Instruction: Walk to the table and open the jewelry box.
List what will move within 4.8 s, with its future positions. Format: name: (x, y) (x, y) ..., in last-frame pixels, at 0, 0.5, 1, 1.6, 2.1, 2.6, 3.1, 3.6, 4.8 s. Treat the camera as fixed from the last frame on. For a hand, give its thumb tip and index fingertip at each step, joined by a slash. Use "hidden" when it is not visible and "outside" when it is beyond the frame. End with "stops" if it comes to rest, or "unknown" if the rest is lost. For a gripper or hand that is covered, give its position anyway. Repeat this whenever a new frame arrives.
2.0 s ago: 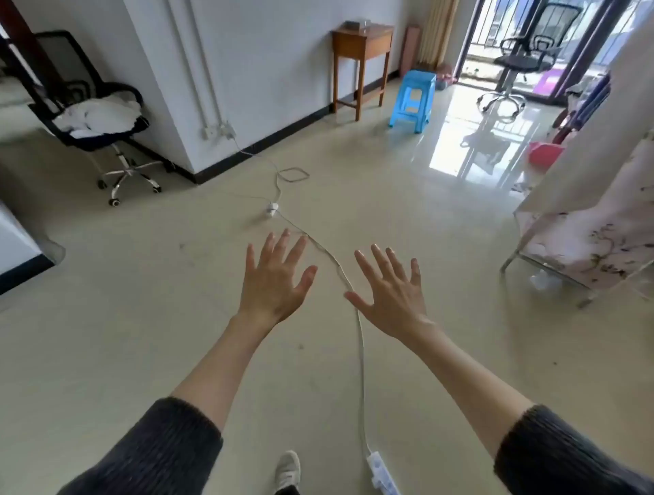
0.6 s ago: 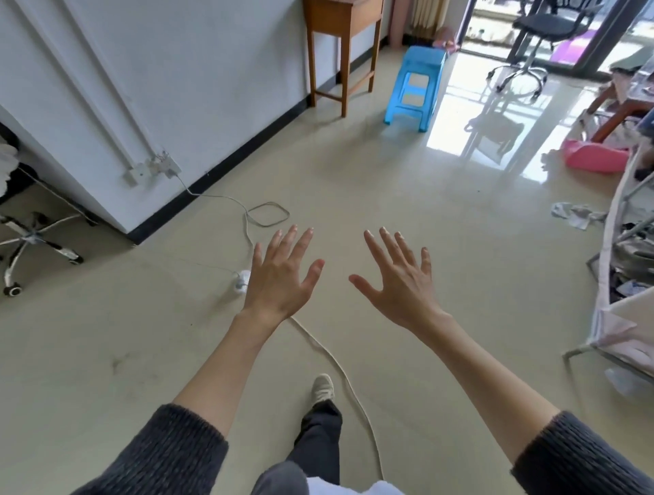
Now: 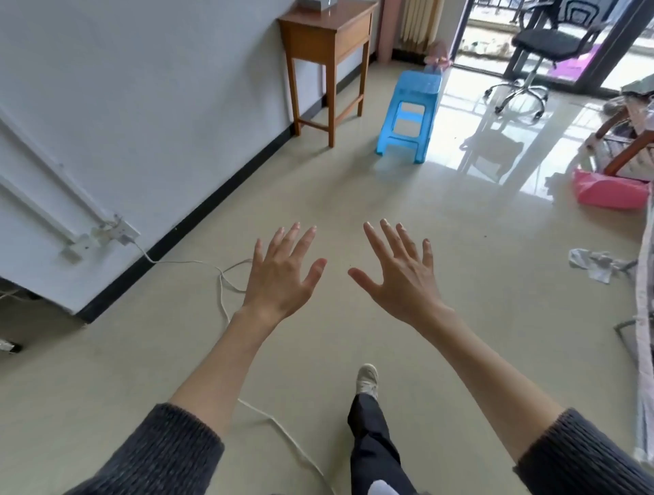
left hand: (322, 262)/(311, 227) (362, 122)/(350, 111) (348, 54)/(343, 46) (366, 15)/(362, 9) outside outside outside outside (332, 8)/(321, 4)
right hand: (350, 270)/(369, 221) (377, 131)/(385, 102) (360, 57)/(369, 37) (374, 15)/(381, 2) outside outside outside outside outside

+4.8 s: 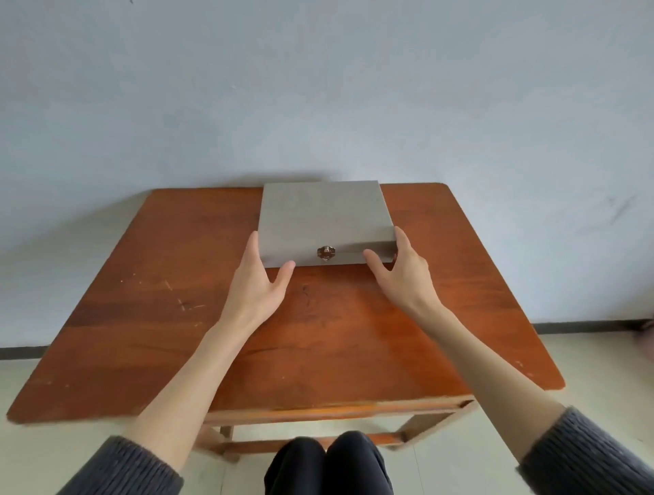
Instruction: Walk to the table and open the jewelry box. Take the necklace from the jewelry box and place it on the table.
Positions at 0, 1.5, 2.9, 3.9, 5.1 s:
gray jewelry box: (326, 223) (326, 270) (337, 206) (329, 206) (333, 201)
thin silver necklace with small tail-shaped pendant: hidden hidden (289, 142) (292, 142) (296, 122)
left hand: (293, 260)/(257, 224) (276, 293)/(252, 259) (282, 151)/(267, 113) (271, 143)/(270, 117) (284, 114)/(287, 95)
right hand: (366, 248)/(387, 222) (378, 303)/(395, 274) (385, 130)/(390, 105) (301, 131)/(301, 136) (305, 100)/(304, 105)

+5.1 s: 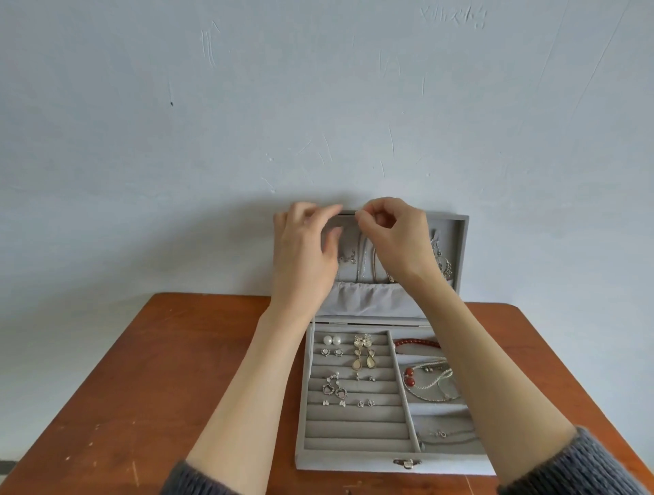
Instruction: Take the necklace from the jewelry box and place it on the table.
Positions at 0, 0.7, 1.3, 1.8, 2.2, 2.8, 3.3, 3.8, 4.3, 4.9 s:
thin silver necklace with small tail-shaped pendant: (353, 243) (356, 204) (270, 274) (195, 304) (212, 310) (214, 312) stops
silver chain necklace with small round pendant: (361, 255) (361, 255) (361, 255) (361, 255) (361, 255) (361, 255) (361, 255) (361, 255) (360, 255) (370, 235)
left hand: (332, 226)/(338, 204) (337, 199)/(343, 201) (245, 259)/(234, 273) (164, 297)/(157, 310) (179, 298)/(171, 312) (170, 289)/(159, 294) (238, 259)/(246, 259) (342, 254)/(347, 245) (338, 252)/(344, 243) (358, 225)/(363, 206)
right hand: (360, 212)/(359, 219) (366, 215)/(367, 221) (296, 275)/(301, 284) (231, 301)/(233, 304) (250, 303)/(251, 311) (257, 294)/(259, 306) (294, 262)/(285, 272) (372, 251)/(369, 251) (369, 246)/(363, 254) (391, 210)/(387, 216)

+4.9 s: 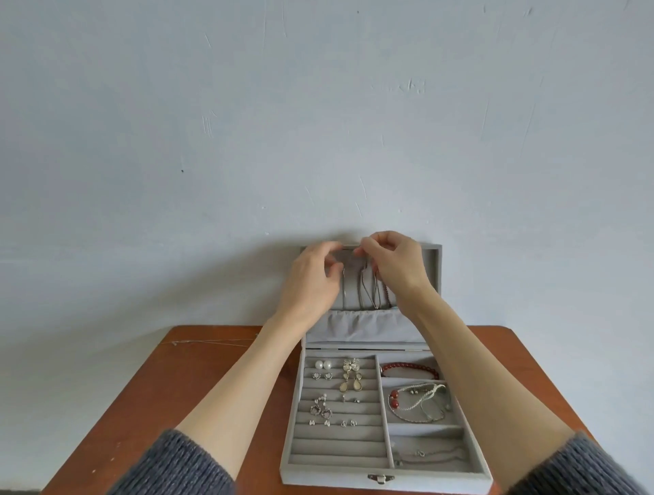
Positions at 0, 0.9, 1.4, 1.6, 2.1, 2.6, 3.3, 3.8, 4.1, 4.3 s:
silver chain necklace with small round pendant: (345, 267) (273, 316) (180, 363) (193, 361) (208, 357) stops
left hand: (338, 258)/(343, 242) (249, 299)/(233, 322) (148, 345)/(118, 376) (163, 348)/(139, 371) (181, 347)/(159, 363) (185, 327)/(185, 315) (314, 370)/(315, 339) (353, 293)/(351, 276) (352, 295)/(349, 281) (350, 296)/(348, 281)
right hand: (365, 244)/(361, 250) (310, 308)/(313, 319) (231, 357)/(236, 363) (238, 356)/(243, 362) (246, 350)/(251, 355) (252, 331)/(270, 326) (409, 358)/(417, 331) (393, 294)/(391, 291) (374, 280)/(384, 279) (377, 279)/(381, 286)

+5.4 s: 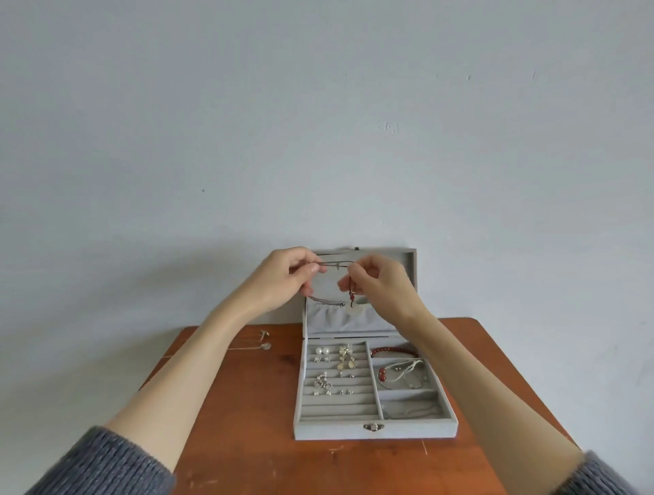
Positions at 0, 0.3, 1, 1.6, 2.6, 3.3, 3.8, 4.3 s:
brown cord necklace with disc pendant: (335, 265) (287, 273) (182, 337) (205, 366) stops
left hand: (317, 263)/(326, 269) (281, 265)/(280, 275) (159, 325)/(157, 338) (184, 361)/(163, 377) (207, 347)/(205, 343) (352, 300)/(351, 285) (355, 293)/(355, 278) (373, 259)/(372, 252)
right hand: (350, 266)/(346, 275) (310, 279)/(315, 290) (230, 343)/(227, 343) (272, 358)/(270, 359) (255, 329)/(260, 334) (387, 295)/(386, 292) (388, 264)/(389, 269) (380, 244)/(374, 248)

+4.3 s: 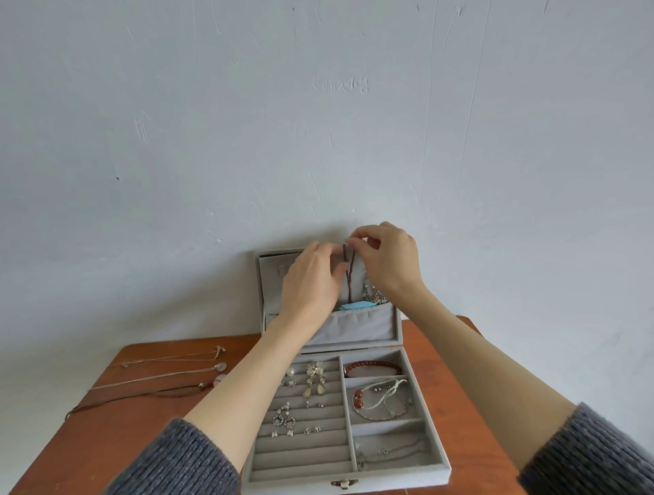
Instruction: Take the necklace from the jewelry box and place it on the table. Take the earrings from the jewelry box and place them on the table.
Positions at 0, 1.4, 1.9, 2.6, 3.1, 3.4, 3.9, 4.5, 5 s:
dark red beaded necklace: (348, 268) (169, 341) (154, 433) (172, 416) (173, 409) (179, 408) (185, 406) (127, 423) (127, 423)
left hand: (345, 256)/(344, 246) (30, 350)/(31, 355) (31, 448)/(17, 459) (49, 418)/(55, 412) (51, 430)/(67, 415) (60, 430)/(72, 418) (86, 432)/(92, 410) (219, 378)/(229, 351) (339, 291)/(344, 278)
right hand: (353, 237)/(347, 243) (240, 334)/(246, 337) (210, 394)/(209, 409) (243, 377)/(236, 377) (204, 406)/(211, 403) (211, 405)/(220, 396) (203, 410)/(213, 404) (311, 359)/(310, 351) (384, 282)/(379, 279)

